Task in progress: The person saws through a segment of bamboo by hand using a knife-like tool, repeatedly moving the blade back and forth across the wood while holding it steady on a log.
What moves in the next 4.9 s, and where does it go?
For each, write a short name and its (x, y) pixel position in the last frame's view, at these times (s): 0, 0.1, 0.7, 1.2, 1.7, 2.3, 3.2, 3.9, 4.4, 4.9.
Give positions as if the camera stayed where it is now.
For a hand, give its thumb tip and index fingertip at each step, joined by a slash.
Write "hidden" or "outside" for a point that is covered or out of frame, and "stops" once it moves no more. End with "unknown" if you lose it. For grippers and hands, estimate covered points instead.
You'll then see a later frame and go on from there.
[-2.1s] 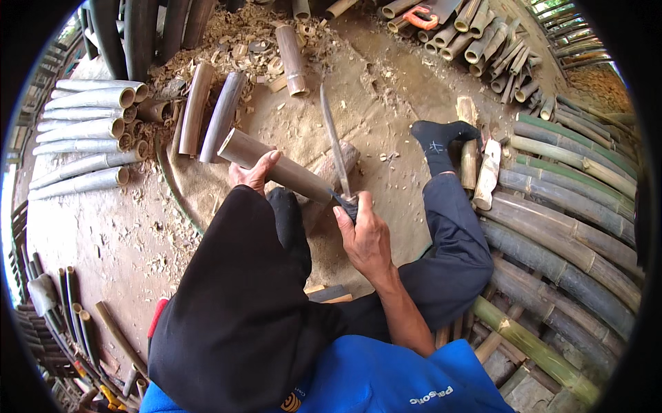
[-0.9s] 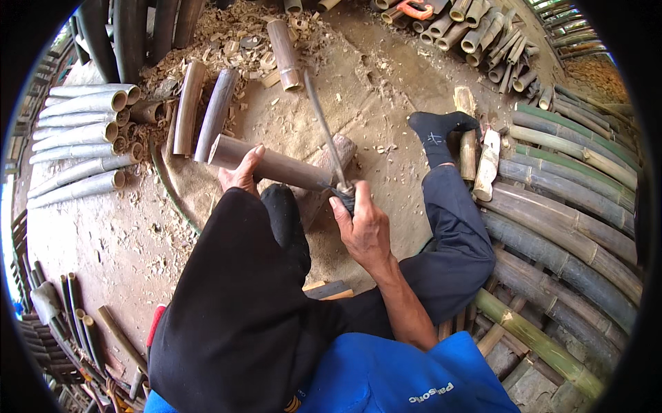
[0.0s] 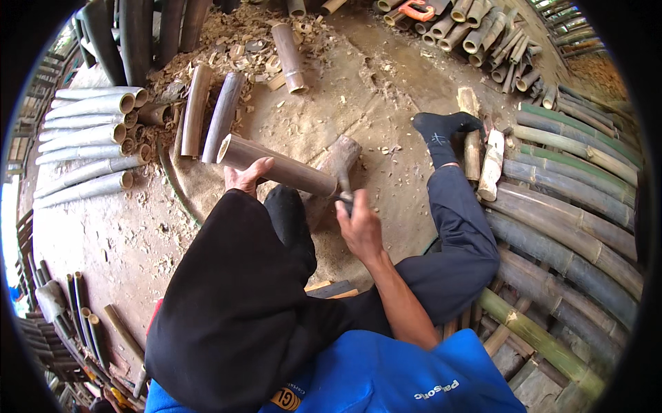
long knife with black handle: (342, 180) (339, 179) (338, 158) (346, 168) (340, 176) (336, 155) (346, 167) (334, 153) (344, 169) (341, 165)
grey-brown bamboo tube: (278, 167) (276, 161) (270, 168) (271, 165) (278, 156) (269, 161) (270, 161) (270, 161) (277, 161) (282, 151)
left hand: (267, 161)/(251, 149) (262, 157)/(248, 148) (257, 156)/(241, 150) (256, 146)/(238, 144) (268, 144)/(258, 138) (258, 155)/(248, 141) (263, 142)/(251, 139) (258, 149)/(248, 143) (266, 151)/(253, 137) (271, 146)/(256, 132)
right hand: (342, 206)/(355, 201) (340, 206)/(352, 203) (339, 204)/(355, 198) (337, 202)/(352, 196) (337, 202)/(352, 199) (335, 203)/(350, 197) (335, 203)/(349, 201) (332, 200)/(348, 192) (337, 203)/(352, 196) (340, 192)/(355, 188)

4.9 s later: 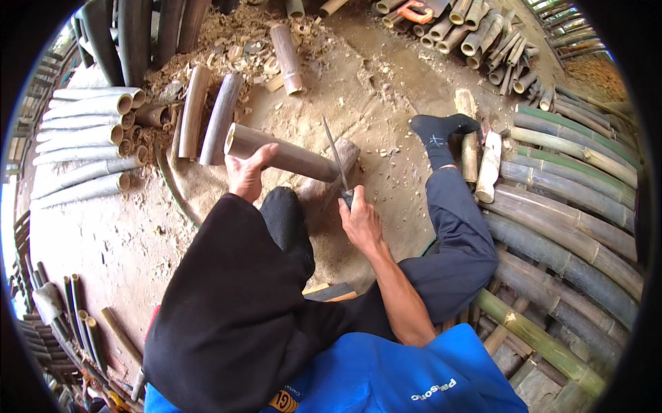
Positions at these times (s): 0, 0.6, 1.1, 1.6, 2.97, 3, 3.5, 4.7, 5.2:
long knife with black handle: (340, 168) (337, 165) (339, 152) (354, 156) (344, 171) (348, 177) (362, 166) (351, 158) (346, 155)
grey-brown bamboo tube: (282, 154) (280, 150) (277, 156) (279, 160) (283, 152) (285, 150) (295, 107) (290, 147) (287, 147)
left hand: (271, 149)/(256, 135) (278, 147)/(261, 133) (266, 141)/(247, 132) (270, 145)/(243, 138) (273, 147)/(264, 133) (277, 147)/(268, 133) (270, 138)/(271, 106) (257, 118)/(251, 119) (258, 118)/(255, 115)
right hand: (339, 196)/(354, 192) (339, 199)/(354, 197) (341, 194)/(354, 192) (341, 198)/(355, 196) (345, 202)/(358, 201) (345, 201)/(357, 201) (353, 196)/(359, 201) (351, 192)/(362, 179) (347, 190)/(360, 187)

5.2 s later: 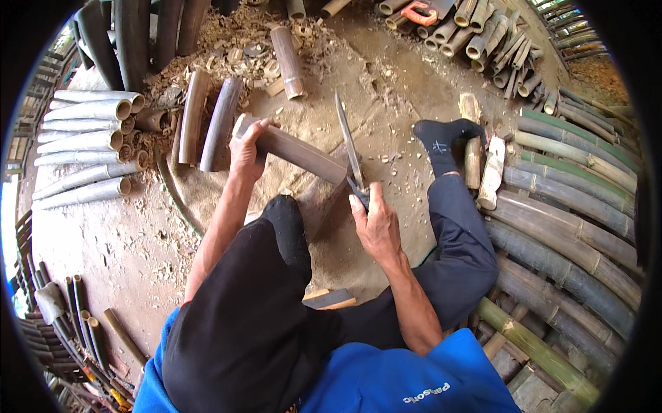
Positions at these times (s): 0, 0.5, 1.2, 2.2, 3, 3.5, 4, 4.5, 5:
long knife with black handle: (353, 161) (364, 162) (350, 155) (345, 177) (340, 179) (347, 175) (348, 164) (356, 172) (343, 179)
grey-brown bamboo tube: (293, 150) (294, 147) (288, 154) (290, 157) (282, 163) (278, 164) (281, 168) stops
left hand: (264, 120)/(260, 117) (275, 118)/(274, 113) (264, 125)/(256, 122) (263, 135)/(261, 128) (259, 143)/(255, 135) (260, 142)/(255, 137) (257, 152)/(255, 139) (263, 145)/(255, 139) (263, 152)/(257, 141)
right hand: (352, 197)/(366, 194) (352, 197)/(365, 193) (348, 202)/(363, 198) (346, 206)/(358, 203) (345, 209)/(359, 205) (348, 205)/(362, 204) (348, 210)/(360, 204) stops

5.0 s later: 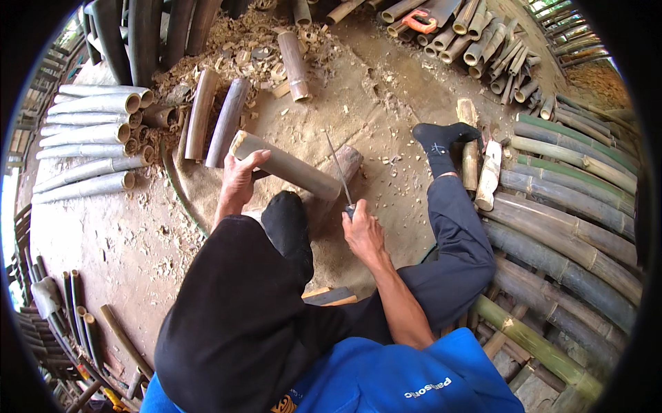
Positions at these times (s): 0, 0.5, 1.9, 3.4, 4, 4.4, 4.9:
long knife with black handle: (342, 180) (345, 180) (345, 161) (350, 182) (351, 178) (354, 178) (342, 184)
grey-brown bamboo tube: (287, 166) (285, 166) (280, 172) (269, 95) (279, 83) stops
dark purplish bamboo tube: (227, 122) (227, 122) (227, 122) (227, 122) (233, 117) (279, 147) (281, 169)
left hand: (266, 152)/(261, 142) (264, 148)/(254, 140) (256, 158)/(248, 148) (278, 104)/(256, 95) (237, 121)/(231, 111) (274, 127)/(265, 125) (264, 147)/(253, 149)

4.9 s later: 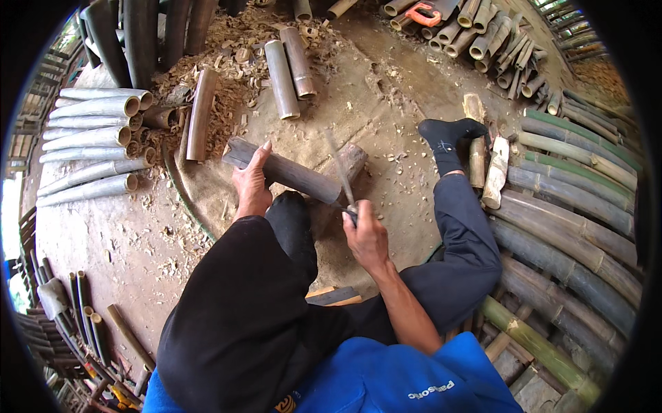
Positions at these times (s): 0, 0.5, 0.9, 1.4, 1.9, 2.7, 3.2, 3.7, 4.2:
long knife with black handle: (345, 184) (341, 184) (347, 180) (344, 169) (344, 182) (352, 178) (347, 182) (343, 166) (352, 181)
left hand: (265, 147)/(254, 149) (267, 148)/(262, 147) (265, 155)/(266, 150) (266, 151)/(259, 150) (272, 156)/(265, 149) (271, 153)/(267, 149) (264, 161)/(259, 154) (266, 154)/(260, 152) (267, 161)/(260, 155)

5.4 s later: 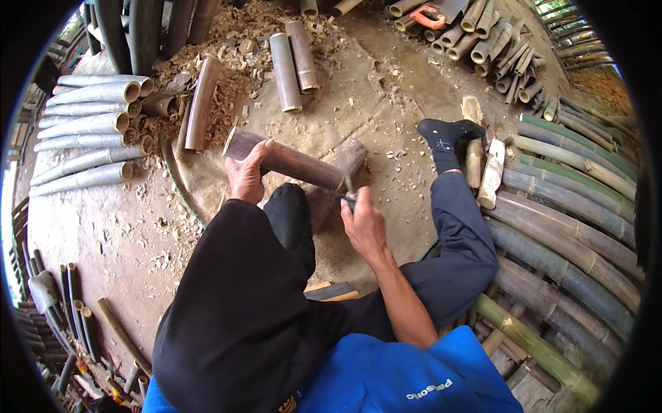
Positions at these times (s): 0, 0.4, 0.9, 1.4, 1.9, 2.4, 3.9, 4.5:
long knife with black handle: (346, 178) (346, 176) (347, 175) (336, 165) (354, 156) (351, 173) (358, 184) (358, 184)
dark purplish bamboo tube: (283, 160) (282, 160) (280, 159) (278, 162) (279, 164) (284, 162) (268, 168) (266, 129)
left hand: (266, 144)/(258, 142) (265, 146)/(264, 140) (258, 148)/(249, 142) (261, 155)/(257, 143) (260, 152)/(253, 143) (268, 156)/(258, 139) (240, 163)/(225, 161) (263, 144)/(271, 116)
right hand: (344, 204)/(359, 199) (345, 204)/(360, 201) (346, 206)/(361, 205) (341, 203)/(356, 199) (347, 201)/(360, 193) (346, 204)/(360, 200) (354, 212)/(355, 211) (360, 211)/(353, 209)

